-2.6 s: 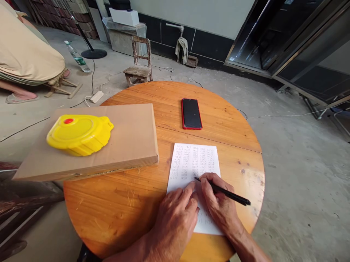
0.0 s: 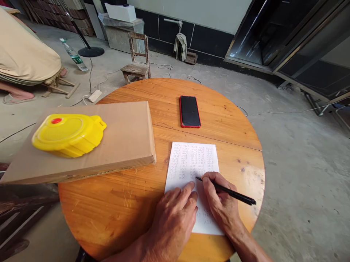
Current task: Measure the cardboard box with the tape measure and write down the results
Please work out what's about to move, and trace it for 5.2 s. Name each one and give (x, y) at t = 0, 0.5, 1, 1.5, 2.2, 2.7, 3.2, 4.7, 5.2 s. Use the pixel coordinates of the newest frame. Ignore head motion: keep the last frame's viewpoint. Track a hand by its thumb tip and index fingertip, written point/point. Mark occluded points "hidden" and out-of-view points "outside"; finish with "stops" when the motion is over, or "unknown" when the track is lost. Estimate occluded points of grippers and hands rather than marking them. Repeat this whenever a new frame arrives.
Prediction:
black pen: (226, 191) (226, 191) (233, 193) (211, 183) (195, 199) stops
yellow tape measure: (69, 134) (69, 134) (69, 134) (69, 134) (69, 134) (79, 112) (170, 155) outside hidden
cardboard box: (92, 143) (92, 143) (92, 143) (92, 143) (92, 143) (92, 143) (84, 155) (50, 218) (86, 194)
left hand: (191, 203)/(198, 196) (191, 203)/(198, 195) (191, 203)/(198, 195) (189, 216)/(195, 203) (184, 233)/(183, 216) (20, 244)/(13, 215) (35, 194)/(27, 161) unknown
right hand: (205, 178)/(202, 185) (205, 178)/(203, 185) (209, 179)/(206, 184) (214, 177)/(202, 167) (191, 198)/(180, 184) (49, 132)/(79, 105) (173, 164)/(161, 143) unknown

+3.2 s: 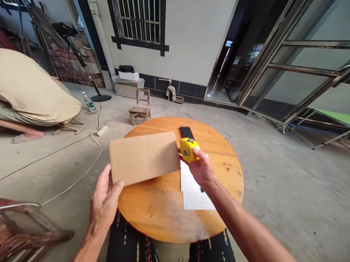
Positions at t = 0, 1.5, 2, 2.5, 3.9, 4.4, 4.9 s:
yellow tape measure: (189, 150) outside (215, 174) (202, 158) (192, 215) (195, 195) (197, 179)
cardboard box: (145, 158) (150, 174) (153, 172) (156, 173) (156, 165) (157, 166) (150, 168)
left hand: (124, 179)/(113, 165) (145, 235)/(142, 253) (115, 180)/(99, 166) (118, 178)/(114, 164) (134, 182)/(125, 168) (133, 184)/(120, 168) (121, 193)/(107, 180)

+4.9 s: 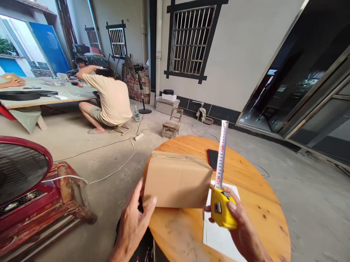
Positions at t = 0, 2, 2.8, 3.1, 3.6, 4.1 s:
black pen: (228, 211) (228, 211) (228, 211) (264, 210) (303, 249) (255, 219)
yellow tape measure: (223, 208) (192, 225) (177, 164) stops
cardboard box: (177, 181) (175, 169) stops
left hand: (152, 195)/(144, 180) (160, 205)/(162, 194) (164, 186)/(166, 175) (206, 236)/(221, 233) (227, 231)/(235, 230) (226, 227)/(233, 227)
right hand: (224, 195)/(216, 185) (196, 242)/(186, 200) (238, 207)/(228, 208) (265, 215)/(259, 212) (287, 232)/(272, 233) (241, 207)/(237, 210)

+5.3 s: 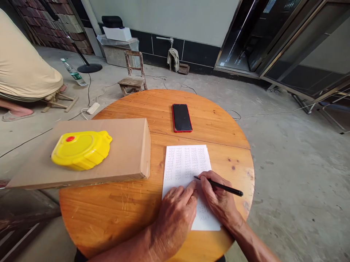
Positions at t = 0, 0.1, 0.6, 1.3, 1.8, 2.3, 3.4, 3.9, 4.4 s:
black pen: (219, 186) (219, 186) (223, 186) (221, 186) (221, 185) (224, 184) stops

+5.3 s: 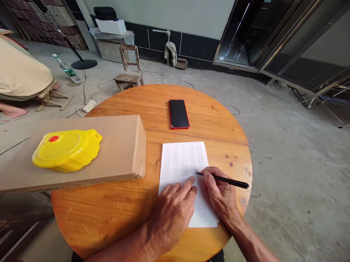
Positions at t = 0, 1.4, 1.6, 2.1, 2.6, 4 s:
black pen: (223, 180) (227, 179) (234, 181) (226, 198) (208, 176) hidden
yellow tape measure: (67, 149) (67, 149) (67, 149) (67, 149) (67, 149) (89, 128)
cardboard box: (80, 154) (80, 154) (80, 154) (80, 154) (80, 154) (75, 162)
left hand: (188, 196)/(197, 189) (189, 197)/(197, 191) (185, 209)/(194, 199) (179, 221)/(188, 207) (180, 215)/(188, 204) outside/(16, 156)
right hand: (206, 172)/(202, 175) (213, 168)/(209, 163) (218, 172)/(213, 168) (217, 192)/(209, 181) (210, 178)/(198, 164) (54, 147)/(99, 122)

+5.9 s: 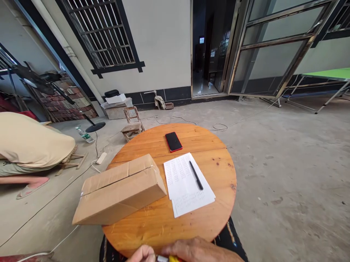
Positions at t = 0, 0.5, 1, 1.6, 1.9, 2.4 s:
yellow tape measure: hidden hidden (184, 187) (139, 167) (161, 158) (175, 155)

